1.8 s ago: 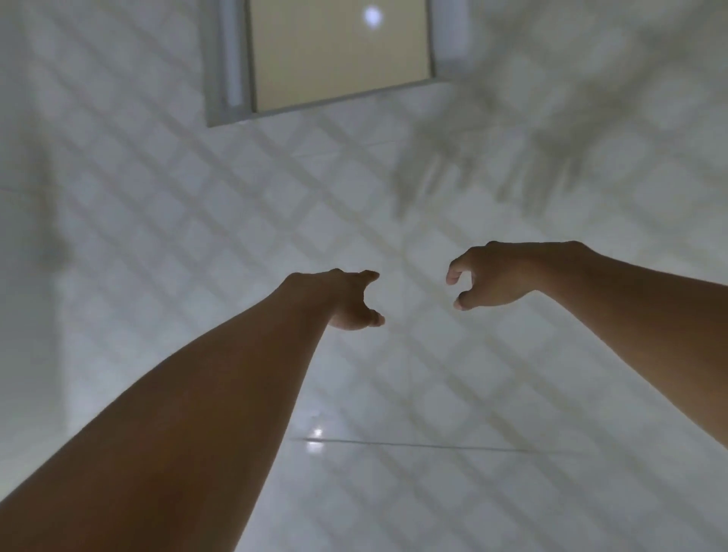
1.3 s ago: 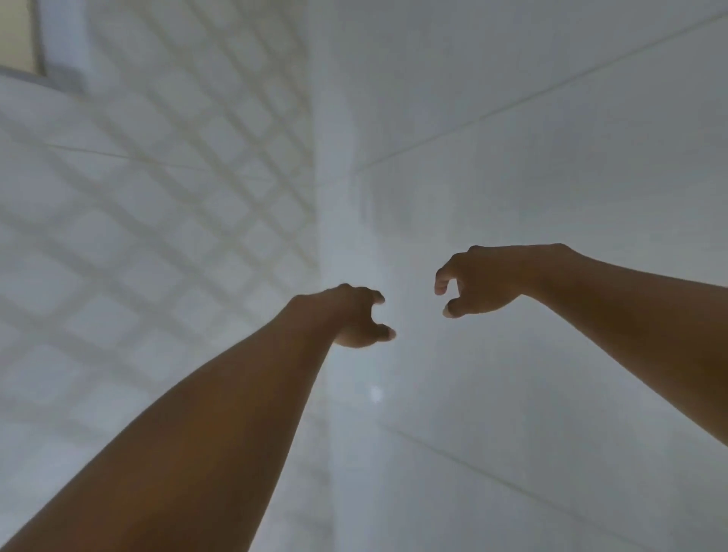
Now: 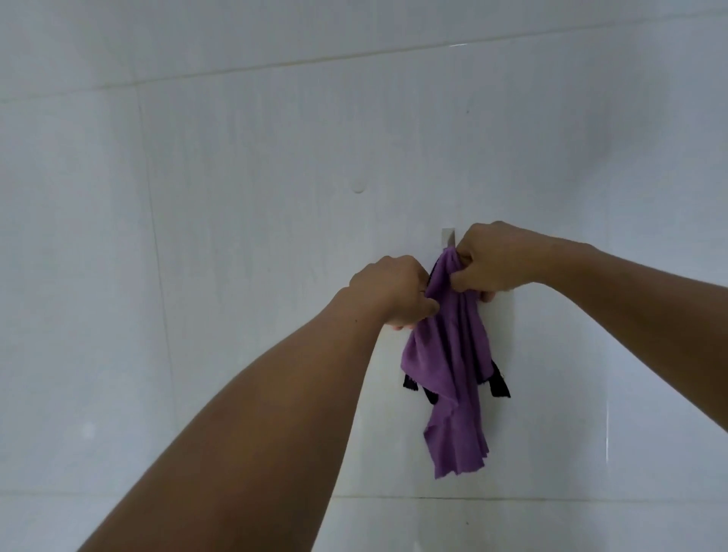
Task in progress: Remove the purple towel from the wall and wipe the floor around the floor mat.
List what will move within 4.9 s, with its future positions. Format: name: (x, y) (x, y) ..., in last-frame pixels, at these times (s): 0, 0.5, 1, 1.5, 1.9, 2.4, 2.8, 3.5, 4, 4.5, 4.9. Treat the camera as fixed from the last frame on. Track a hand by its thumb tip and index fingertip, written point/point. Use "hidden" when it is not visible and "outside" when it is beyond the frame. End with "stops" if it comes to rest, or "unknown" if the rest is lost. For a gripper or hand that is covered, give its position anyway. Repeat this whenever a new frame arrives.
purple towel and black cloth bundle: (453, 359) (423, 319) outside hidden hidden hidden hidden hidden hidden hidden hidden
left hand: (428, 303)/(419, 308) (334, 265)/(344, 260) outside unknown
right hand: (456, 282)/(473, 287) (368, 238)/(386, 227) outside/(11, 354) outside unknown

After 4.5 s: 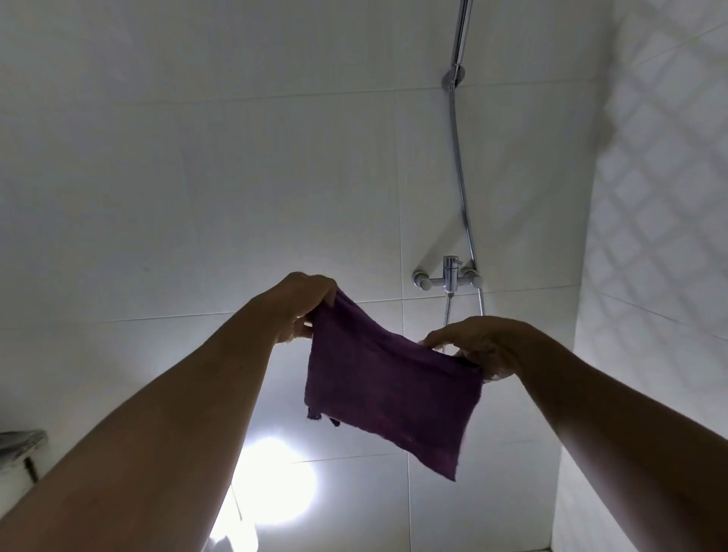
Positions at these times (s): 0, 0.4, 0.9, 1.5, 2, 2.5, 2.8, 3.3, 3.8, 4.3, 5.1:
purple towel and black cloth bundle: (390, 385) (421, 380) (420, 354) (395, 370) (385, 360) (396, 384) (359, 490) outside outside outside outside
left hand: (330, 305)/(335, 303) (361, 305)/(360, 309) (361, 326)/(357, 310) (372, 303)/(374, 331) (366, 327)/(385, 312) (364, 361)/(363, 373) (337, 479)/(323, 454) outside outside outside outside
right hand: (420, 353)/(433, 359) (463, 359)/(460, 360) (456, 330)/(455, 321) (415, 313)/(405, 323) (413, 316)/(397, 304) (394, 330)/(391, 345) (375, 460)/(367, 448) outside outside outside outside

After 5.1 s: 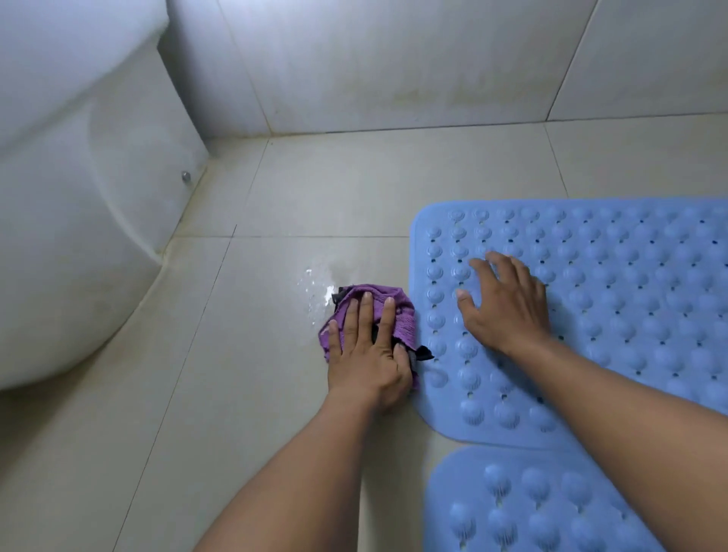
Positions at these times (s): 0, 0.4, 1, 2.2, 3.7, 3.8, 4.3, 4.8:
purple towel and black cloth bundle: (370, 321) (381, 241) (399, 190) (496, 170) outside outside outside outside
left hand: (396, 338)/(385, 292) (399, 257)/(397, 219) (423, 222)/(424, 189) (446, 253)/(445, 216) outside/(694, 285) outside/(696, 285) outside/(713, 290) outside
right hand: (463, 291)/(476, 263) (471, 261)/(485, 239) (474, 259)/(490, 236) (515, 185)/(503, 173) outside outside outside outside

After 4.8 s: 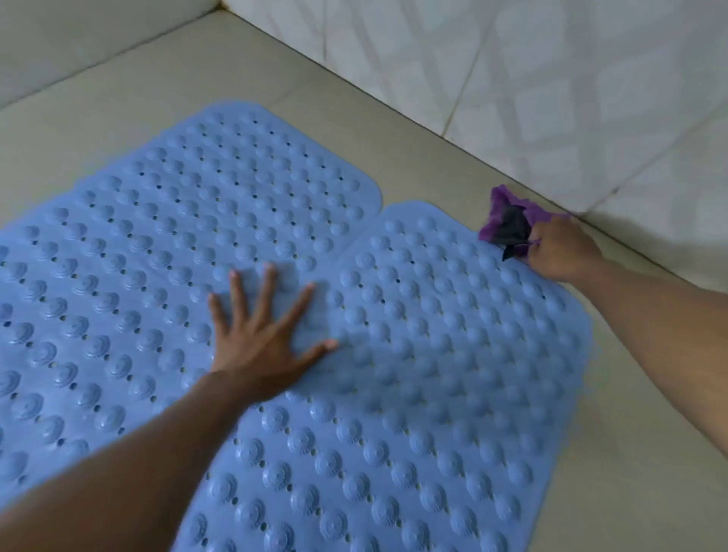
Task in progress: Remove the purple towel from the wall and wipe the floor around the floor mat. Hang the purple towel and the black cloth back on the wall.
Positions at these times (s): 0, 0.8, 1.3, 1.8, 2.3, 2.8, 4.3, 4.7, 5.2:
purple towel and black cloth bundle: (515, 225) (651, 409) (632, 452) (616, 499) outside outside outside outside outside
left hand: (331, 337)/(303, 277) (422, 396)/(381, 321) (418, 404)/(385, 335) (400, 513)/(376, 426) outside outside outside outside outside
right hand: (536, 250)/(535, 253) (611, 412)/(625, 386) (587, 450)/(600, 418) (571, 504)/(578, 460) outside outside outside outside outside

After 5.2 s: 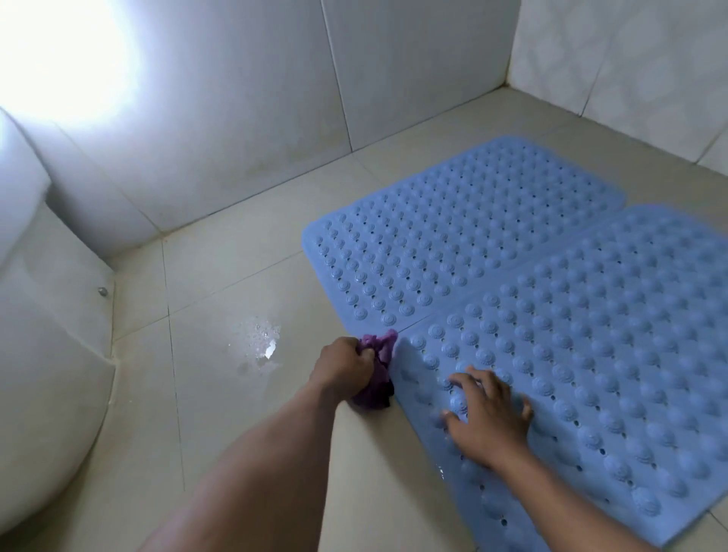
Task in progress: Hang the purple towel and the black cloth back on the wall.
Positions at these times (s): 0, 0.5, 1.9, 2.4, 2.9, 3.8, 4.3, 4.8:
purple towel and black cloth bundle: (373, 369) (513, 262) hidden hidden hidden hidden hidden hidden
left hand: (364, 352)/(362, 365) (482, 194)/(495, 213) unknown
right hand: (443, 408)/(448, 381) (542, 252)/(543, 252) unknown

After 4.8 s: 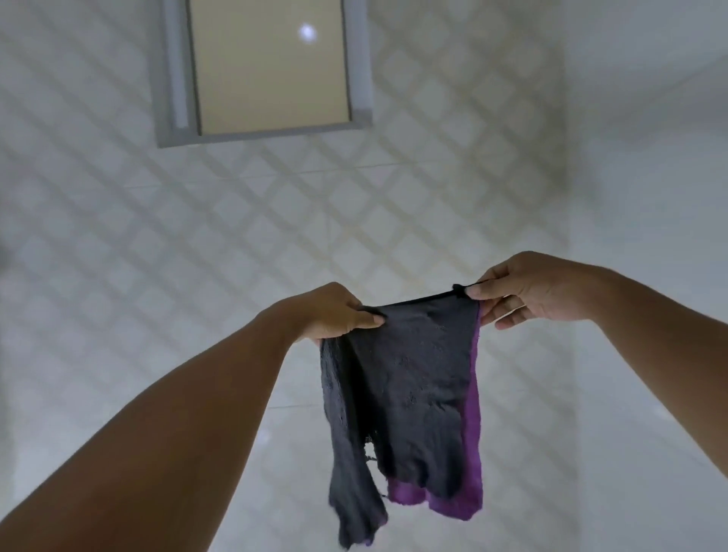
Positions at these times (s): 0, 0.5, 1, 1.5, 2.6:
purple towel and black cloth bundle: (406, 404) (547, 407) hidden hidden hidden
left hand: (383, 317)/(361, 335) (553, 332)/(538, 343) outside unknown
right hand: (471, 301)/(473, 303) (698, 280)/(690, 273) unknown

